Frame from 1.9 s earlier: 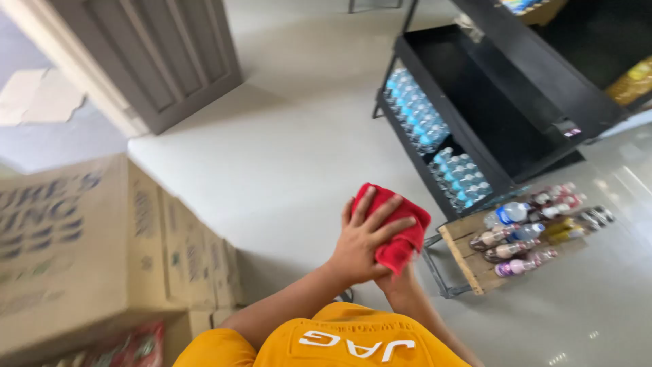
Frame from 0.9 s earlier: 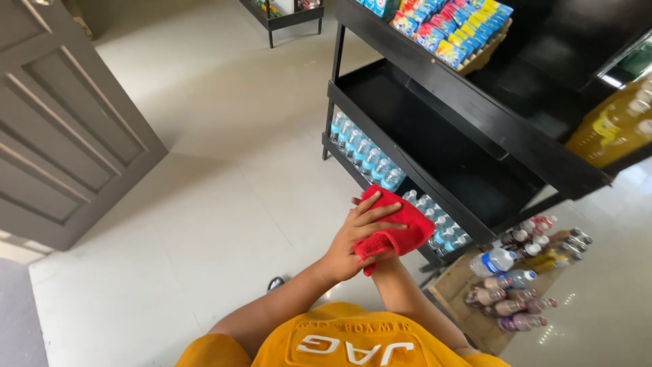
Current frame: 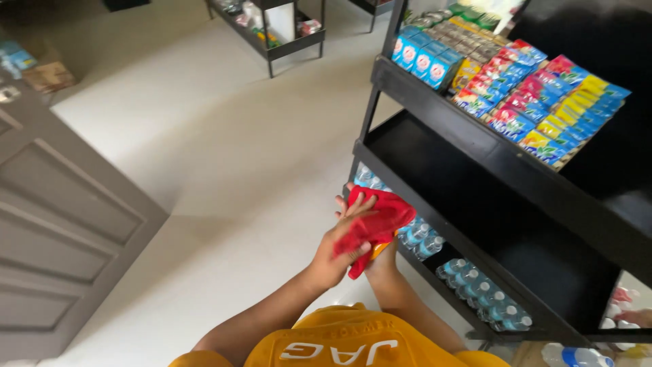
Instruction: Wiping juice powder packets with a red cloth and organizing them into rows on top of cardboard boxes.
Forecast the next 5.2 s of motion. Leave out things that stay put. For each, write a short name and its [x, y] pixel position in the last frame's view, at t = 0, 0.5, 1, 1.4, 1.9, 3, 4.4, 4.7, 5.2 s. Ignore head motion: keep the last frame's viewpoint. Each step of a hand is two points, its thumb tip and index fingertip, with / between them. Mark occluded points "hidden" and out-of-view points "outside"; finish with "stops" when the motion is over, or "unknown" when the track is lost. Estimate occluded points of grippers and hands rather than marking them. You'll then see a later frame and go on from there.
red cloth: [375, 224] [372, 205] [333, 240] [210, 272] [441, 308] outside outside outside outside
orange mango Tang packet: [381, 247] [401, 169] [347, 179] [240, 152] [410, 277] outside hidden hidden hidden
left hand: [363, 242]/[368, 216] [367, 192]/[382, 178] [349, 224]/[328, 219] [184, 276]/[189, 291] [424, 311]/[455, 361] outside outside unknown
right hand: [404, 217]/[395, 209] [413, 181]/[401, 185] [369, 207]/[366, 211] [266, 223]/[272, 223] [430, 330]/[433, 336] outside outside outside outside

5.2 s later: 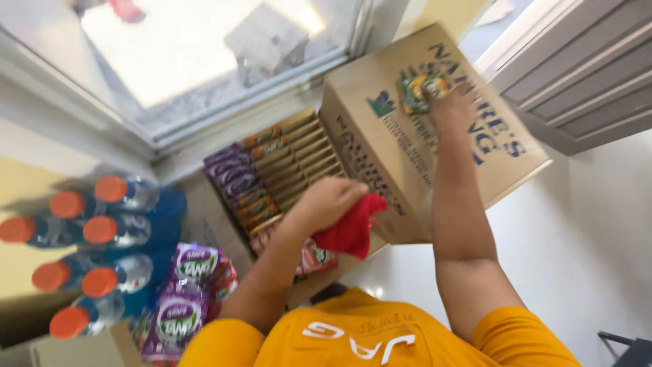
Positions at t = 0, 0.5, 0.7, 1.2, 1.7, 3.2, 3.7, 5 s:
red cloth: [351, 226] [342, 208] [383, 212] outside outside hidden hidden hidden
green and orange Tang packet: [423, 92] [455, 145] [504, 244] outside outside hidden hidden hidden
left hand: [356, 193]/[359, 197] [335, 153]/[344, 157] [370, 175]/[386, 175] outside outside unknown
right hand: [423, 95]/[455, 88] [452, 151]/[474, 143] [504, 245]/[509, 237] outside outside unknown

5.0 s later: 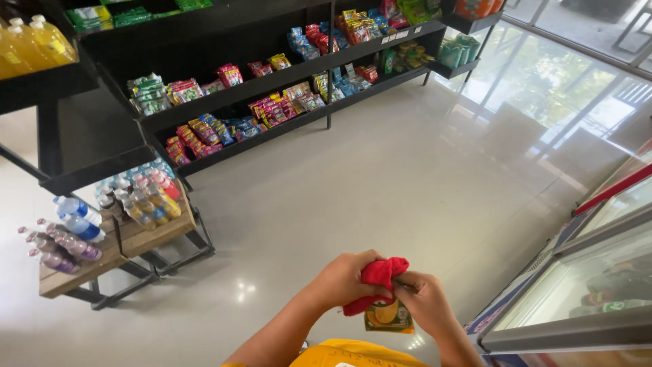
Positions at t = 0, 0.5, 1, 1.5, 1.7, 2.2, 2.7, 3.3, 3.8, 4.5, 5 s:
red cloth: [375, 282] [377, 267] [330, 234] [379, 286] [372, 284] [348, 244] [363, 246] [380, 261] [396, 251] [312, 264] [339, 323]
green and orange Tang packet: [388, 314] [390, 288] [406, 282] [388, 313] [386, 305] [373, 258] [391, 227] [398, 228] [379, 249] [352, 278] [280, 361]
left hand: [384, 296]/[384, 268] [379, 274]/[378, 254] [331, 239]/[329, 210] [385, 301]/[384, 276] [379, 295]/[378, 272] [360, 247]/[351, 224] [388, 263]/[366, 216] [393, 271]/[383, 245] [407, 273]/[393, 225] [322, 269]/[299, 238] [362, 322]/[322, 286]
right hand: [394, 289]/[385, 283] [405, 272]/[402, 266] [415, 275]/[415, 264] [398, 291]/[396, 285] [403, 287]/[404, 282] [391, 257]/[384, 247] [393, 234]/[393, 225] [411, 237]/[393, 214] [414, 222]/[384, 223] [377, 245]/[341, 252] [343, 289]/[302, 296]

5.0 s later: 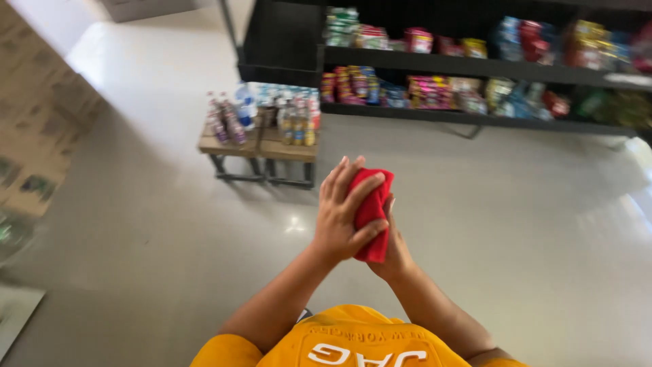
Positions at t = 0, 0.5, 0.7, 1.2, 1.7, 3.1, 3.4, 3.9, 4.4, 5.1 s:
red cloth: [371, 212] [161, 241] [130, 236] [13, 203] outside outside outside outside outside outside
green and orange Tang packet: [299, 219] [192, 236] [131, 224] outside outside outside outside outside outside hidden
left hand: [388, 227]/[379, 177] [146, 217]/[142, 189] [150, 221]/[124, 203] [11, 193]/outside outside outside outside outside outside outside
right hand: [392, 205]/[359, 195] [232, 198]/[221, 207] [170, 198]/[172, 200] [34, 188]/[25, 174] outside outside outside outside outside outside

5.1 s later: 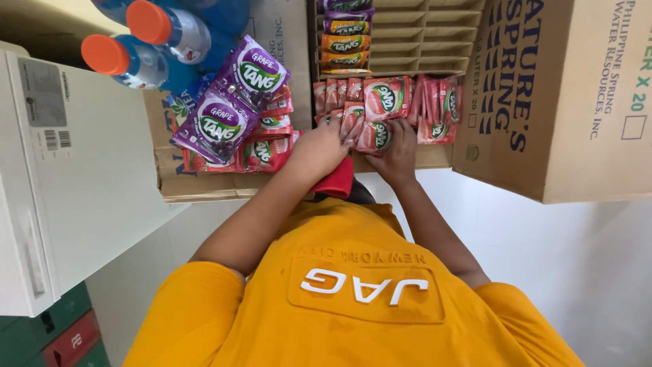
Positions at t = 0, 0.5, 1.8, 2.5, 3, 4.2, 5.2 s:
red cloth: [334, 177] [349, 159] [220, 277] outside outside outside outside
stack of red Tang packets: [367, 136] [369, 140] [235, 180] outside outside outside outside
left hand: [346, 143]/[333, 118] [359, 131]/[345, 117] [182, 244]/[169, 194] outside outside outside outside
right hand: [361, 150]/[386, 120] [364, 147]/[379, 122] [267, 188]/[251, 166] outside outside outside outside

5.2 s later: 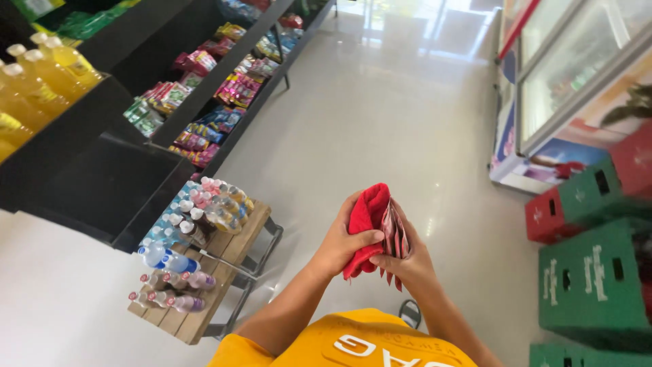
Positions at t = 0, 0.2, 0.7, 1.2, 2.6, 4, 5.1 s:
red cloth: [365, 226] [370, 229] [371, 217] [342, 238] [376, 199] [350, 211] outside
stack of red Tang packets: [394, 240] [402, 238] [410, 222] [402, 237] [399, 231] [432, 211] outside
left hand: [393, 234]/[375, 187] [398, 236]/[376, 190] [395, 230]/[367, 184] [368, 245]/[350, 212] [388, 193]/[373, 167] [370, 217]/[348, 190] outside
right hand: [366, 263]/[394, 203] [376, 262]/[395, 199] [397, 250]/[402, 193] [410, 250]/[389, 224] [397, 249]/[397, 228] [409, 220]/[424, 182] outside

